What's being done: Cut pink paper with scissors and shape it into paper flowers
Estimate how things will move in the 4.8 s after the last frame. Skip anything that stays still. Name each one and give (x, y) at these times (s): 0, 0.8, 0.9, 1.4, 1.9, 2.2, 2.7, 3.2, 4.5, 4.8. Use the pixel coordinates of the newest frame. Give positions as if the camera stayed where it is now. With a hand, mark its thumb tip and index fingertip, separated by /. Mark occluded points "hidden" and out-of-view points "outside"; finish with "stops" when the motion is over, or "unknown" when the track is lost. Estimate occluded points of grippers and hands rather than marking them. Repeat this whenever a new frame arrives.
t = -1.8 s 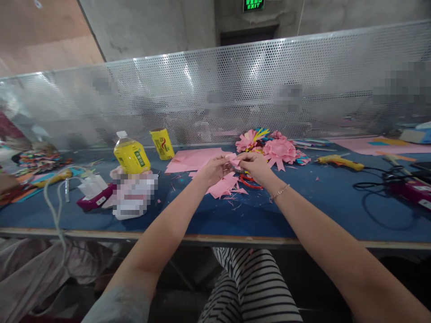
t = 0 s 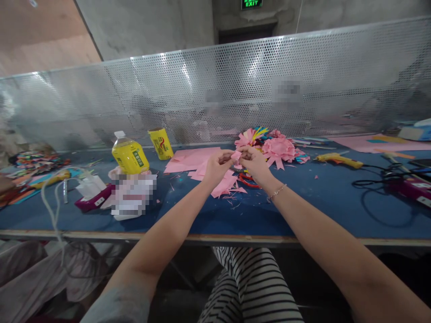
left hand: (237, 160)/(236, 154) (235, 158)/(236, 154) (235, 159)/(236, 154) (236, 160)/(236, 154) (230, 155)/(230, 152) stops

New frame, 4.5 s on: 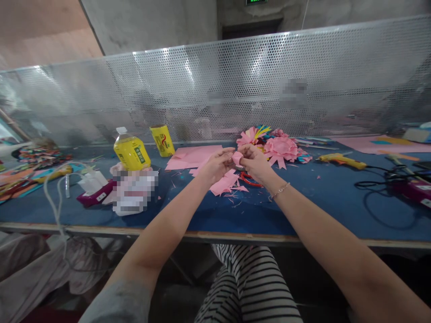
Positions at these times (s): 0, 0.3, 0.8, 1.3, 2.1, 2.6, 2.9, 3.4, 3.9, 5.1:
right hand: (236, 160)/(239, 152) (235, 159)/(236, 151) (237, 159)/(242, 149) (240, 158)/(242, 152) (241, 157)/(243, 156) (241, 156)/(242, 155) (239, 158)/(241, 154) (237, 157)/(238, 156) (239, 159)/(239, 159) (238, 159)/(243, 161)

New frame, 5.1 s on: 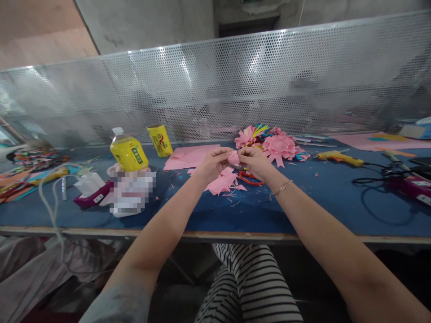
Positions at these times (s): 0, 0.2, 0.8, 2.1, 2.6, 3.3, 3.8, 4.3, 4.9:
left hand: (231, 154)/(233, 150) (232, 154)/(232, 150) (238, 160)/(238, 152) (235, 155)/(234, 153) (237, 157)/(238, 156) (237, 157)/(239, 154) (235, 156)/(238, 153) (231, 152)/(233, 148) (231, 152)/(233, 150)
right hand: (236, 158)/(241, 159) (236, 158)/(241, 159) (238, 157)/(243, 158) (239, 151)/(239, 152) (240, 151)/(245, 155) (237, 151)/(238, 151) (238, 149)/(238, 151) (233, 157)/(233, 151) (233, 154)/(231, 151)

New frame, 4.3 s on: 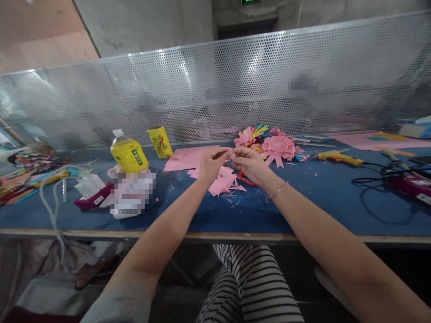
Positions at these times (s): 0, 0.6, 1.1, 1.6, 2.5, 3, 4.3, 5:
right hand: (232, 158)/(232, 152) (232, 155)/(230, 152) (232, 156)/(230, 150) (235, 154)/(239, 151) (239, 149)/(238, 150) (237, 152)/(238, 151) stops

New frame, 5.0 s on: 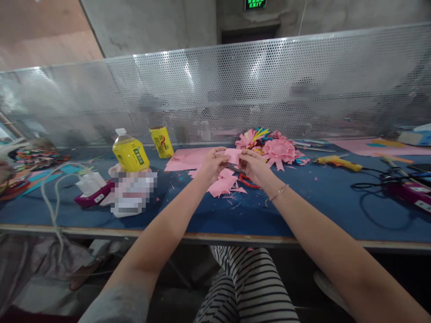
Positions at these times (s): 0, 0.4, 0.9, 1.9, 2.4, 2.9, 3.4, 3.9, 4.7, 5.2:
left hand: (230, 156)/(226, 149) (230, 157)/(226, 149) (234, 159)/(226, 149) (235, 160)/(232, 158) (234, 157)/(231, 159) (233, 156)/(232, 158) (238, 163)/(239, 158) (239, 164)/(238, 159) (233, 157)/(228, 153) (236, 158)/(233, 152)

